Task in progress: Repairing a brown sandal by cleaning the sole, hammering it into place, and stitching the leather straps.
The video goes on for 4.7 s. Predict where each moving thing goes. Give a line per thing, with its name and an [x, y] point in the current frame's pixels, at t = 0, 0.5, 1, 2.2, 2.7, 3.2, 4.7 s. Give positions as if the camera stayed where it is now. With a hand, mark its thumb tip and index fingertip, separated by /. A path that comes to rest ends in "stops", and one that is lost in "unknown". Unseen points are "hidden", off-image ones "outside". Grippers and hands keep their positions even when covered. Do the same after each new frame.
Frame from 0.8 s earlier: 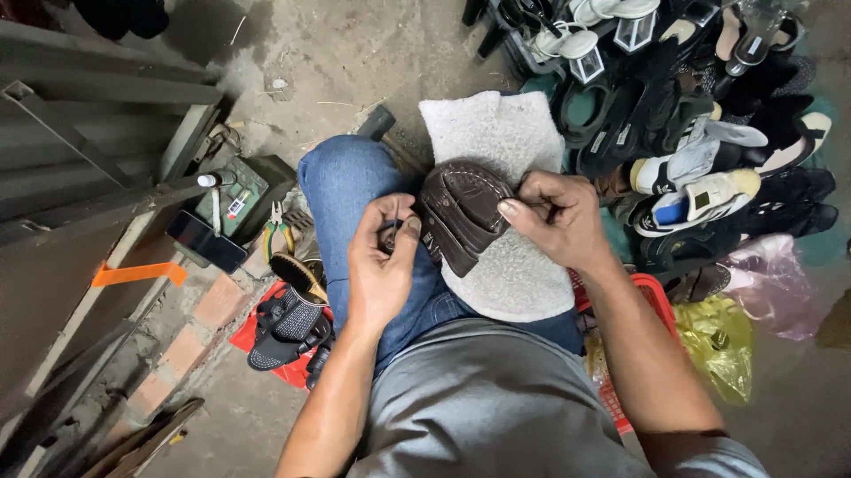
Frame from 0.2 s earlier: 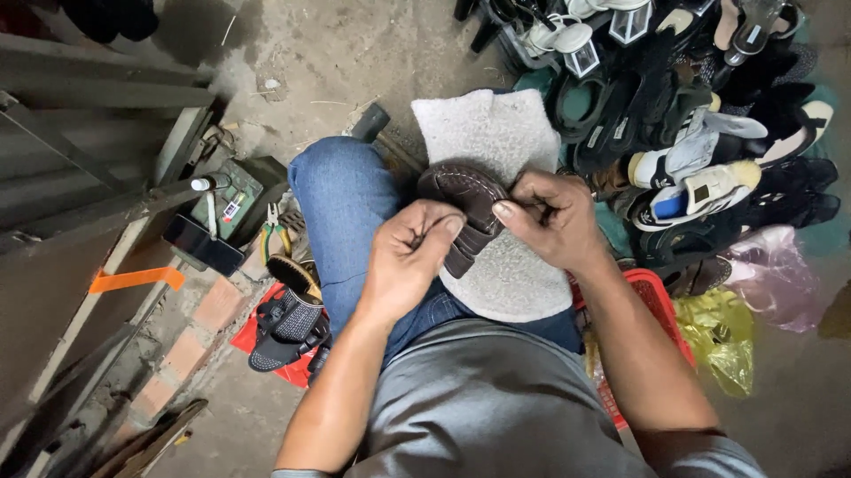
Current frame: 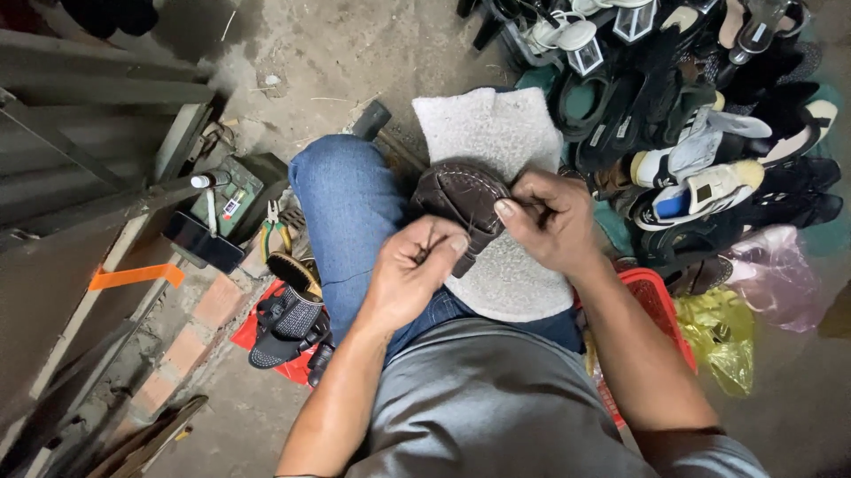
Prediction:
brown leather sandal: [461, 207] [466, 208] [469, 195] [473, 209] [479, 206] [468, 211] [464, 206]
stitching awl: [423, 254] [421, 242] [443, 236] [420, 233] [453, 219] hidden [483, 275]
dark stitching thread: hidden hidden hidden hidden hidden [396, 240] [340, 246]
left hand: [456, 237]/[464, 236] [451, 227]/[450, 208] [475, 220]/[473, 210] [443, 215]/[441, 211] [459, 213]/[465, 199] [250, 336]/[246, 355] [480, 270]/[499, 223]
right hand: [498, 200]/[519, 217] [497, 200]/[522, 219] [499, 199]/[522, 220] [511, 198]/[548, 222] [511, 199]/[550, 222] [512, 206]/[552, 224] [733, 145]/[696, 188]

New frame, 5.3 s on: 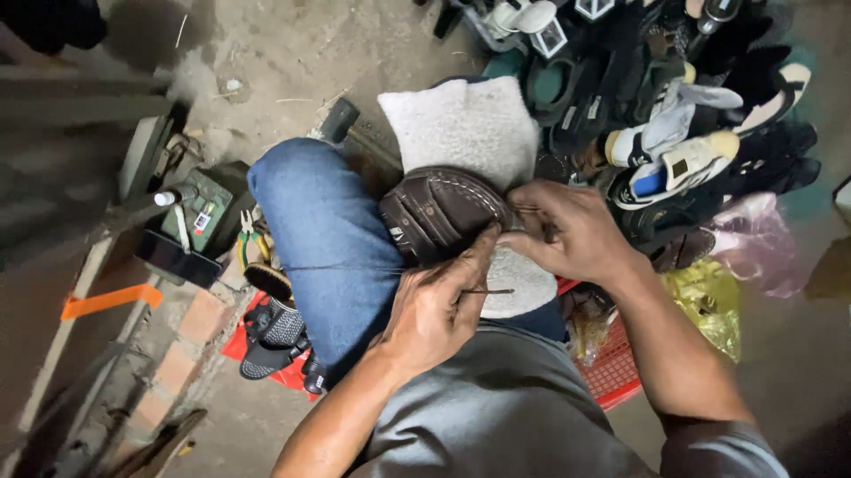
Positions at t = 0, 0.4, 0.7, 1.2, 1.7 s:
brown leather sandal: [443, 214] [452, 206] [496, 228] [497, 213] [497, 205]
stitching awl: [479, 292] [484, 275] [455, 260] [501, 207] [511, 196]
dark stitching thread: [348, 267] [361, 261] [371, 257] [388, 250] [388, 250]
left hand: [482, 271]/[508, 228] [480, 262]/[504, 220] [457, 271]/[464, 231] [478, 257]/[490, 218] [489, 242]/[504, 205]
right hand: [502, 231]/[512, 204] [504, 220]/[513, 222] [541, 221]/[559, 240] [525, 201]/[548, 217] [530, 195]/[550, 213]

